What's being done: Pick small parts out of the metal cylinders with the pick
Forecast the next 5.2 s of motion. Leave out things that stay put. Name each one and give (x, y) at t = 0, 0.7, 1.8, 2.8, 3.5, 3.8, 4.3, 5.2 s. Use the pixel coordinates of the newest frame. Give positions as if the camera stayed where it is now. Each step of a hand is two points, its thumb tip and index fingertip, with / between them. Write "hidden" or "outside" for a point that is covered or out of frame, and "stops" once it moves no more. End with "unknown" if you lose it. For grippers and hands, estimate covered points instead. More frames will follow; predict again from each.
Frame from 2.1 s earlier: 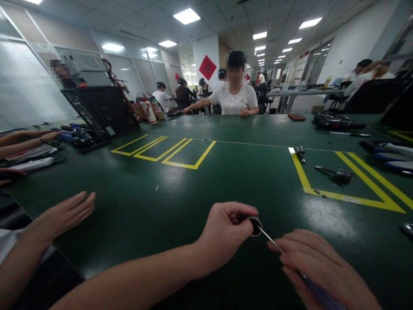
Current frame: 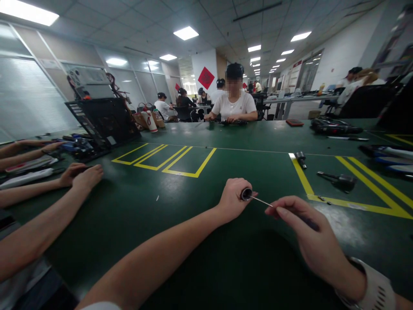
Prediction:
purple-handled metal pick: (284, 213) (278, 214) (277, 209) (275, 212) (274, 211) (274, 207) stops
right hand: (277, 208)/(272, 208) (271, 213)/(265, 214) (273, 205)/(268, 209) (271, 208)/(267, 213) (272, 207)/(267, 213) (277, 201)/(275, 206) (278, 201)/(273, 204) (274, 202)/(270, 204)

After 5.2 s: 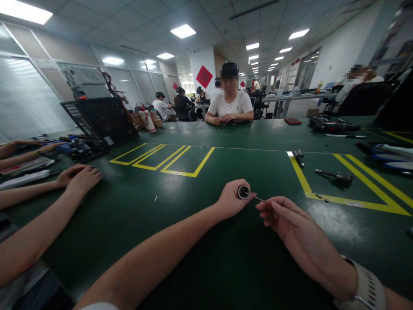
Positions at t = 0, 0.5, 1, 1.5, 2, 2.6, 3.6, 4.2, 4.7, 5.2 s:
hollow metal cylinder: (243, 192) (244, 193) (245, 196) (245, 197) (246, 195) (249, 202) (245, 194) (248, 199) stops
purple-handled metal pick: (271, 204) (271, 204) (271, 205) (274, 206) (287, 214) (285, 217) (280, 207) (281, 209) (290, 213) (288, 211)
left hand: (259, 197)/(249, 196) (258, 198)/(249, 197) (256, 202)/(251, 200) (255, 202)/(250, 201) (253, 201)/(250, 196) (256, 208)/(254, 201) (244, 195)/(248, 195) (246, 199)/(251, 199) (245, 199)/(251, 199) (251, 205)/(255, 202)
right hand: (272, 201)/(267, 203) (272, 200)/(269, 202) (273, 201)/(269, 203) (276, 202)/(272, 206) (271, 209)/(267, 216) (268, 214)/(268, 222) (271, 202)/(269, 210) (271, 204)/(269, 212) (276, 205)/(277, 216) (276, 204)/(277, 214)

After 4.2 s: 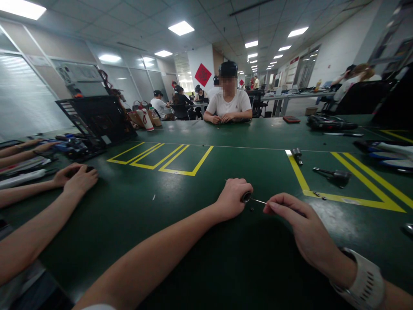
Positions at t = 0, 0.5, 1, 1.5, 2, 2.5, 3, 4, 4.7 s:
purple-handled metal pick: (279, 208) (288, 211) (286, 209) (291, 206) (283, 213) (274, 203) (274, 204) (275, 207) (286, 209)
right hand: (269, 202)/(267, 210) (274, 203)/(275, 214) (274, 202)/(275, 212) (286, 199)/(283, 206) (268, 207)/(264, 212) (274, 196)/(272, 201) (273, 197)/(272, 201) (274, 201)/(273, 207) (274, 201)/(275, 211)

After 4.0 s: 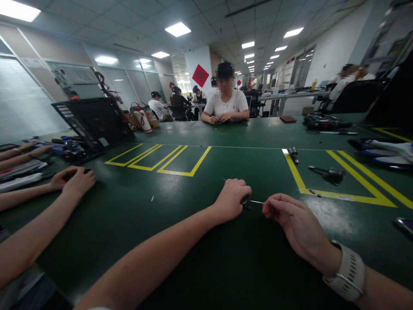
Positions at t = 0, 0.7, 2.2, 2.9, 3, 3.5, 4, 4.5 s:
hollow metal cylinder: (245, 200) (239, 194) (216, 186) (227, 203) (230, 205) (247, 222) (263, 246) (251, 230)
purple-handled metal pick: (271, 205) (281, 206) (255, 208) (279, 299) (287, 278) (319, 279) (328, 266) (308, 267)
left hand: (241, 197)/(247, 200) (238, 203)/(247, 194) (229, 196)/(225, 185) (229, 209)/(230, 193) (232, 210)/(233, 195) (250, 235)/(252, 212) (263, 259)/(271, 233) (255, 242)/(257, 218)
right hand: (269, 199)/(269, 205) (270, 199)/(271, 209) (248, 216)/(244, 208) (272, 309)/(248, 286) (278, 288)/(261, 267) (297, 268)/(294, 287) (306, 255)/(303, 272) (292, 260)/(288, 274)

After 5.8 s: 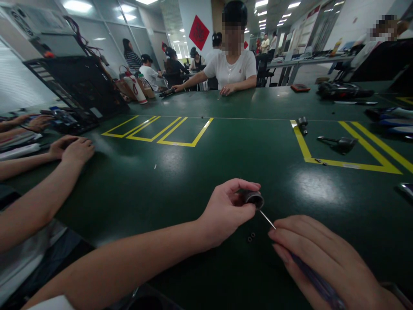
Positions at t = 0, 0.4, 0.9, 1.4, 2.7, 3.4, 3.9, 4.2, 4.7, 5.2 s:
hollow metal cylinder: (254, 200) (253, 201) (253, 202) (252, 203) (252, 198) (255, 207) (255, 207) (255, 208) (254, 207) (248, 193)
purple-handled metal pick: (296, 257) (303, 264) (305, 267) (304, 268) (303, 266) (299, 263) (298, 267) (299, 268) (300, 272) (303, 235)
small metal ring: (253, 235) (253, 235) (253, 235) (253, 235) (255, 205) hidden hidden hidden hidden hidden
left hand: (258, 209)/(260, 192) (257, 208)/(259, 192) (258, 208)/(260, 194) (256, 205)/(258, 195) (255, 205)/(258, 187) (258, 208)/(263, 197) (259, 209)/(266, 196) (258, 207)/(267, 194) (255, 205)/(266, 196) (251, 202)/(254, 182)
right hand: (288, 251)/(268, 242) (291, 258)/(273, 246) (295, 259)/(275, 249) (296, 258)/(278, 257) (299, 262)/(281, 261) (295, 252)/(276, 255) (293, 252)/(274, 257) (295, 255)/(274, 258) (293, 262)/(275, 269) (289, 231)/(286, 251)

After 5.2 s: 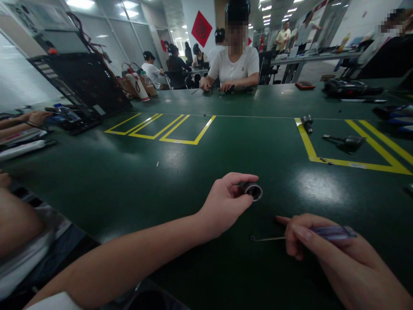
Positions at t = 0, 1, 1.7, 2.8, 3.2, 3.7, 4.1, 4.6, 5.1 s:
hollow metal cylinder: (253, 191) (261, 197) (264, 201) (261, 194) (259, 186) (258, 186) (262, 188) (260, 190) (258, 182)
purple-handled metal pick: (312, 234) (327, 266) (325, 265) (314, 245) (308, 244) (319, 226) (321, 238) (309, 211) (304, 214)
small metal ring: (253, 239) (263, 203) hidden hidden hidden hidden hidden hidden hidden
left hand: (256, 200)/(259, 180) (263, 202)/(262, 186) (267, 209)/(269, 191) (264, 201)/(259, 190) (264, 198)/(256, 184) (261, 197)/(258, 182) (262, 198)/(262, 182) (261, 199)/(269, 191) (260, 191)/(262, 181)
right hand: (296, 230)/(293, 251) (314, 258)/(297, 257) (307, 257)/(292, 253) (298, 245)/(283, 227) (301, 249)/(280, 227) (306, 229)/(289, 222) (308, 243)/(289, 227) (293, 211)/(280, 212) (293, 214)/(278, 209)

